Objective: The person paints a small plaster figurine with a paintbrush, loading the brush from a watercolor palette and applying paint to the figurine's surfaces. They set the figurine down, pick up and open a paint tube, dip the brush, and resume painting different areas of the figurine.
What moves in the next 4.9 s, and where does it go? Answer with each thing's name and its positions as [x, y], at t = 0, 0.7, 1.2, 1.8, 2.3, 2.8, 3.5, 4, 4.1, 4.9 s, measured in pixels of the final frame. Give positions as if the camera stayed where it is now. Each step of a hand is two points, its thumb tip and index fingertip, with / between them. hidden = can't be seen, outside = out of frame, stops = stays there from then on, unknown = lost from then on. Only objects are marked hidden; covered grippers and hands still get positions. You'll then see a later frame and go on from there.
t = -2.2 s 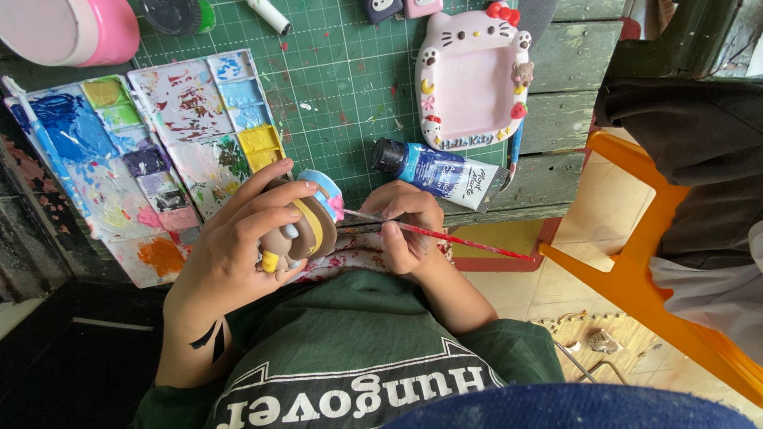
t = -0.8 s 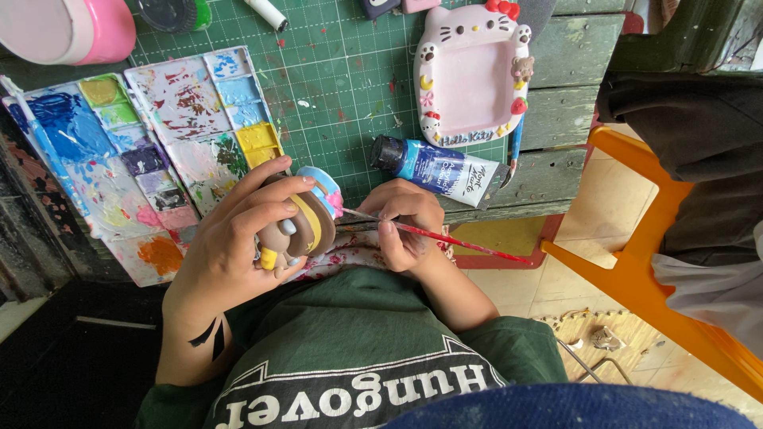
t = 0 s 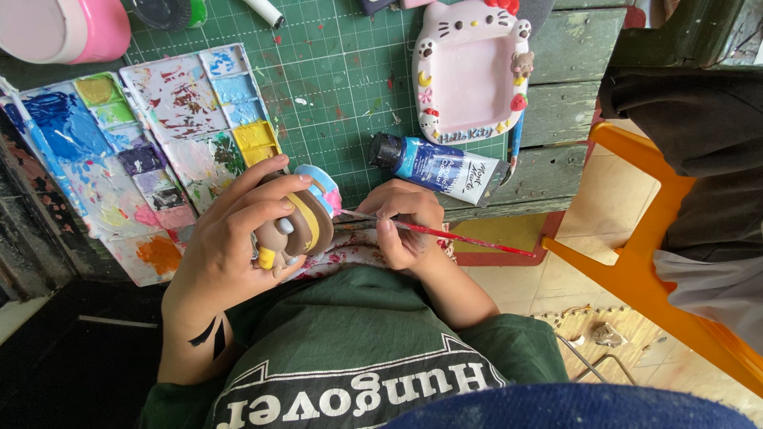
thin red paintbrush: [438, 234] [445, 235] [457, 223] [448, 233] [445, 235] [438, 245] [440, 247] [444, 239] [439, 244] [469, 226]
left hand: [318, 251]/[284, 203] [312, 252]/[280, 198] [322, 250]/[244, 178] [326, 250]/[267, 166] [330, 247]/[263, 167] [337, 242]/[266, 169] [339, 240]/[271, 170] [337, 237]/[268, 166] [337, 238]/[268, 166] [324, 237]/[259, 165]
right hand: [380, 214]/[385, 209] [411, 212]/[420, 206] [431, 207]/[438, 196] [398, 218]/[404, 210] [396, 216]/[399, 213] [394, 219]/[394, 213] [390, 220]/[392, 216] [402, 216]/[404, 211] [391, 220]/[395, 217] [451, 214]/[452, 201]

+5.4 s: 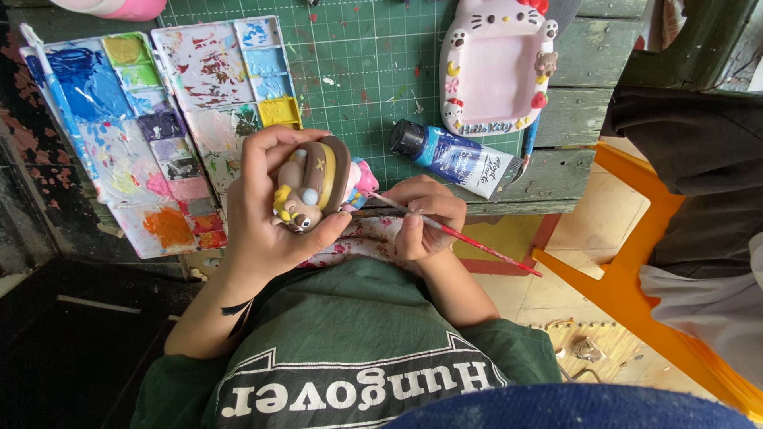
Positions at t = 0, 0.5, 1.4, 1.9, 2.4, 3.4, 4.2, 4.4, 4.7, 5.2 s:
painted plaster figurine: [320, 181] [323, 185] [324, 186] [324, 185] [324, 185] [306, 173] [278, 238] [272, 258] [275, 231] [273, 243]
thin red paintbrush: [454, 234] [455, 235] [459, 232] [459, 233] [459, 237] [479, 212] [505, 241] [492, 254] [467, 254] [485, 264]
left hand: [348, 210]/[296, 139] [356, 216]/[299, 142] [358, 217]/[299, 147] [359, 216]/[301, 148] [358, 216]/[300, 147] [322, 188]/[284, 129] [271, 249]/[243, 181] [262, 264]/[240, 196] [247, 234]/[247, 178] [277, 261]/[246, 196]
right hand: [409, 208]/[421, 202] [404, 208]/[415, 202] [408, 201]/[420, 198] [409, 204]/[421, 198] [406, 209]/[420, 202] [451, 184]/[465, 173] [469, 218]/[517, 208] [455, 224]/[498, 221] [427, 225]/[459, 221] [470, 228]/[478, 213]

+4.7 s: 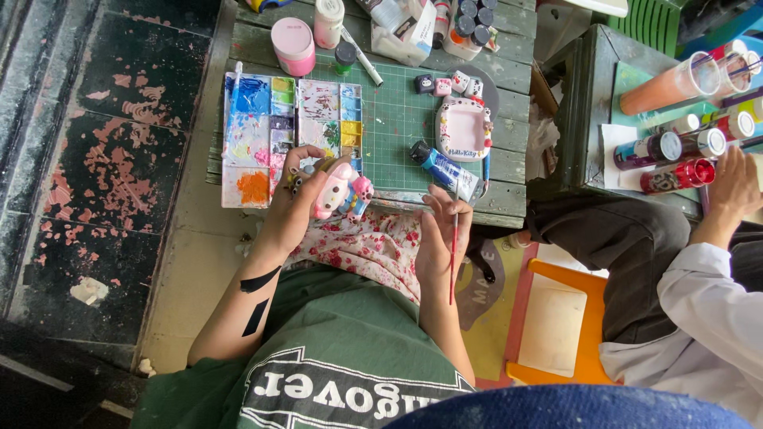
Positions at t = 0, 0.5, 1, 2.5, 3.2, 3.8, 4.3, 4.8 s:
painted plaster figurine: [331, 188] [335, 185] [347, 194] [291, 154] [300, 151] [296, 153] [291, 155] [339, 149]
thin red paintbrush: [454, 244] [468, 249] [493, 227] outside outside outside outside hidden
left hand: [321, 175]/[322, 154] [340, 189]/[324, 156] [335, 185]/[340, 165] [304, 166]/[288, 128] [312, 164]/[298, 129] [308, 165]/[294, 128] [303, 168]/[285, 132] [357, 175]/[331, 113]
right hand: [426, 217]/[448, 209] [456, 212]/[460, 202] [466, 211]/[457, 199] outside outside outside unknown

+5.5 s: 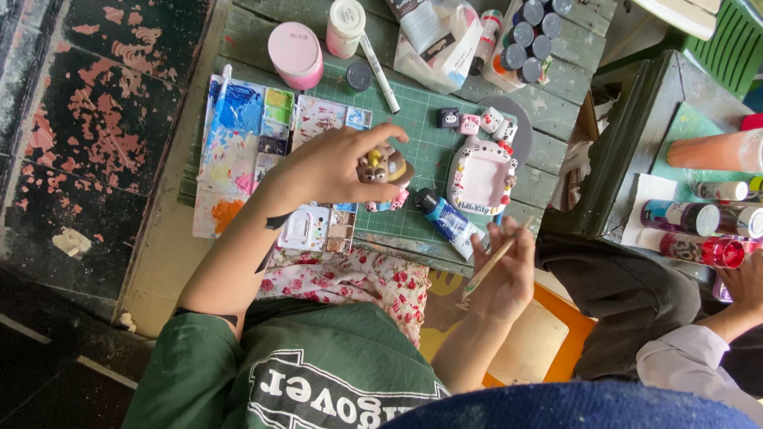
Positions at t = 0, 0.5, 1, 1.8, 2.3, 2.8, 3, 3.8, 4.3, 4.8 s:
painted plaster figurine: [383, 174] [272, 192] [271, 202] [406, 178] [408, 170] stops
pale wooden paintbrush: [495, 259] [425, 245] [423, 253] [513, 278] [531, 291] [516, 295] [482, 274] [505, 251] [460, 242] [513, 233]
silver tube of brown acrylic paint: [418, 20] [418, 20] [418, 20] [418, 20] [425, 38] outside [372, 131] [440, 215] [435, 122] [416, 51]
black paint tube cap: outside outside outside outside outside [428, 114] [454, 197] [487, 226] [475, 185] [512, 188]
left hand: [393, 196]/[397, 143] [272, 198]/[271, 147] [294, 217]/[277, 160] [406, 215]/[414, 134] [418, 11]/outside [395, 21]/outside [407, 182]/[404, 131] [463, 229]/[460, 197] [441, 105]/[440, 124] [429, 39]/[427, 49]
right hand: [508, 259]/[519, 235] [385, 244]/[388, 237] [386, 240]/[393, 240] [492, 255]/[494, 257] [517, 265]/[517, 267] [512, 265]/[507, 256] [473, 248]/[465, 238] [499, 209]/[481, 216] [457, 188]/[508, 214] [478, 186]/[525, 210]

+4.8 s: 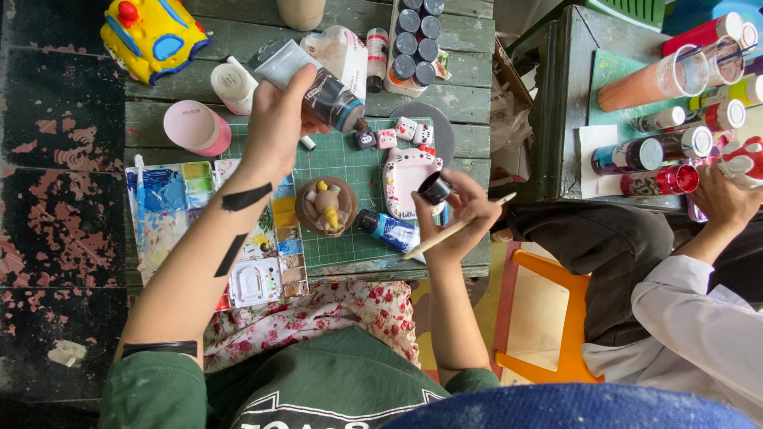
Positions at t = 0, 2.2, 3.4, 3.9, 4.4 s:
pale wooden paintbrush: [458, 226] [445, 273] [449, 285] [431, 289] [437, 293]
silver tube of brown acrylic paint: [312, 87] [331, 66] [328, 88] stops
black paint tube cap: [434, 188] [412, 244] [352, 264] stops
left hand: [319, 73]/[324, 81] [325, 18]/[300, 14] [355, 283]/[356, 248] stops
right hand: [414, 191]/[460, 202] [417, 260]/[437, 241] [439, 262]/[433, 256] [387, 281]/[402, 275] [391, 278]/[404, 274]

